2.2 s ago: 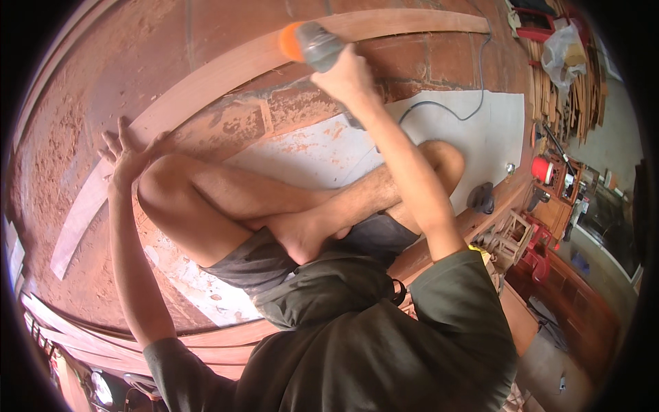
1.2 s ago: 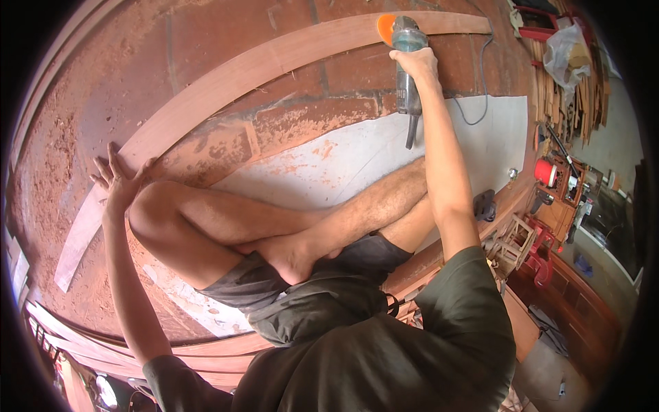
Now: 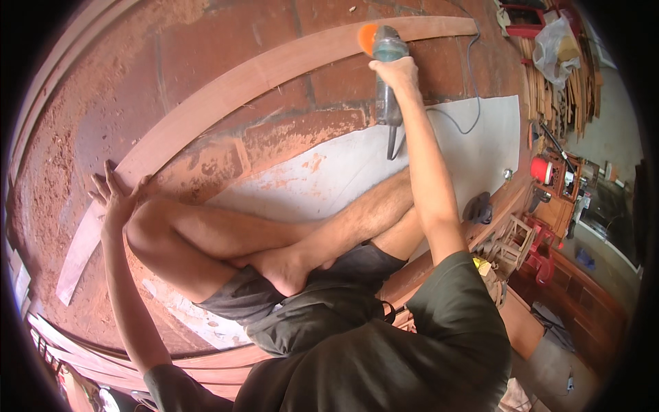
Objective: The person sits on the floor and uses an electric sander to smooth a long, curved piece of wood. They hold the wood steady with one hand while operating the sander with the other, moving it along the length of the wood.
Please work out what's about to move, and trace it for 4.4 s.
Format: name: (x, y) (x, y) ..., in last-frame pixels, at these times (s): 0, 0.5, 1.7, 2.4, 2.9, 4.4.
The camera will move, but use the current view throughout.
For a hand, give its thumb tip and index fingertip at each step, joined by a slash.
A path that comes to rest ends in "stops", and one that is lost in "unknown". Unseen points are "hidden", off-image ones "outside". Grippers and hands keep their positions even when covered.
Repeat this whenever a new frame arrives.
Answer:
right hand: (373, 66)/(395, 66) (375, 60)/(398, 61) (313, 82)/(347, 65) (256, 95)/(284, 66) (266, 87)/(287, 72) (271, 105)/(300, 70)

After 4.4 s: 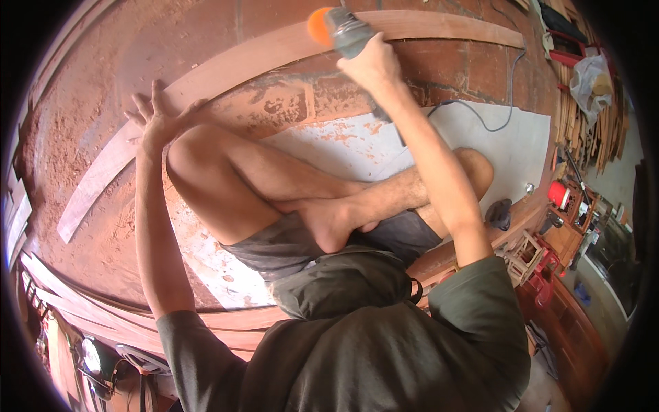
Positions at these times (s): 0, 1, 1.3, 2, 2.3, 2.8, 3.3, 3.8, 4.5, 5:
right hand: (345, 63)/(376, 40) (299, 68)/(322, 42) (301, 55)/(332, 28) (285, 90)/(303, 59) (301, 50)/(332, 25) (357, 54)/(365, 46) (430, 70)/(398, 60) (420, 73)/(406, 75) (401, 63)/(417, 57) (369, 50)/(396, 43)

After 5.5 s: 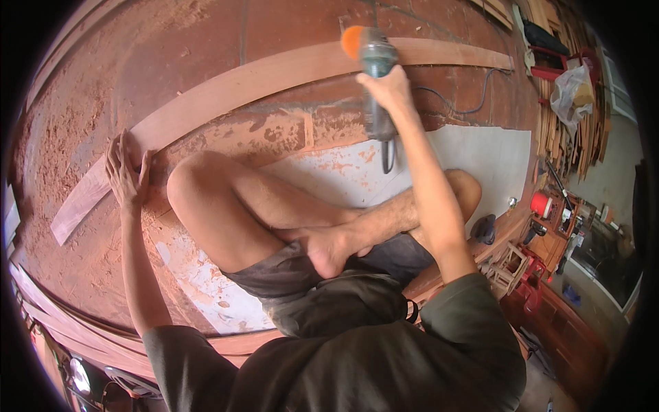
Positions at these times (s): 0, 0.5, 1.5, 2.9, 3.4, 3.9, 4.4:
right hand: (359, 79)/(379, 74) (355, 79)/(370, 78) (292, 99)/(316, 80) (248, 114)/(272, 86) (331, 87)/(350, 81) (248, 125)/(267, 94) (294, 124)/(315, 109)

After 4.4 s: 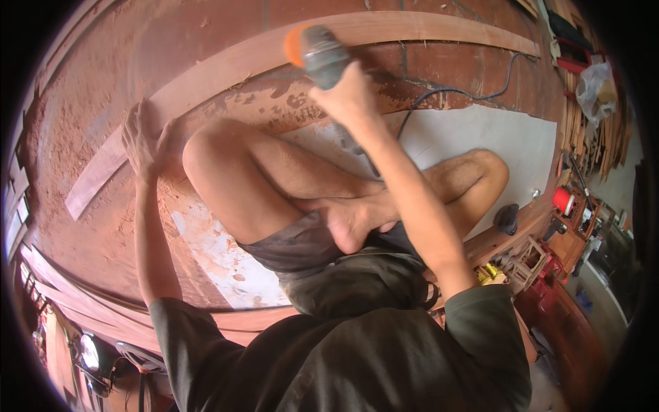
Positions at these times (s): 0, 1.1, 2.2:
left hand: (169, 119)/(142, 98) (153, 121)/(136, 96) (139, 128)/(125, 120)
right hand: (317, 93)/(339, 78) (371, 76)/(393, 63) (399, 62)/(422, 55)

